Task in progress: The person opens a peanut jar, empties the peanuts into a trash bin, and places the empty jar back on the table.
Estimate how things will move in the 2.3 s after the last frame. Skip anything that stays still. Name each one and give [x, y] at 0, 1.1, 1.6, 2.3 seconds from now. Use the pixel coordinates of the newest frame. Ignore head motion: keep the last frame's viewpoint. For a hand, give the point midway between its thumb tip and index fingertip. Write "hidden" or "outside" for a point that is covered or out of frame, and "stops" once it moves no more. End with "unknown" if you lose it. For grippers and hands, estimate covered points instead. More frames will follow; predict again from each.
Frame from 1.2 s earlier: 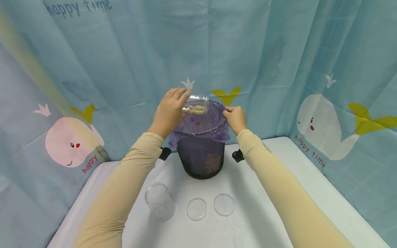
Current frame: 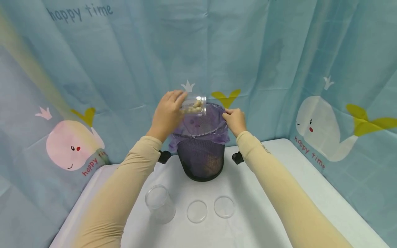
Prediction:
clear plastic peanut jar: [191, 105] [192, 110] [191, 110] [195, 113]
bunch of peanuts: [195, 107] [194, 118] [194, 115] [198, 120]

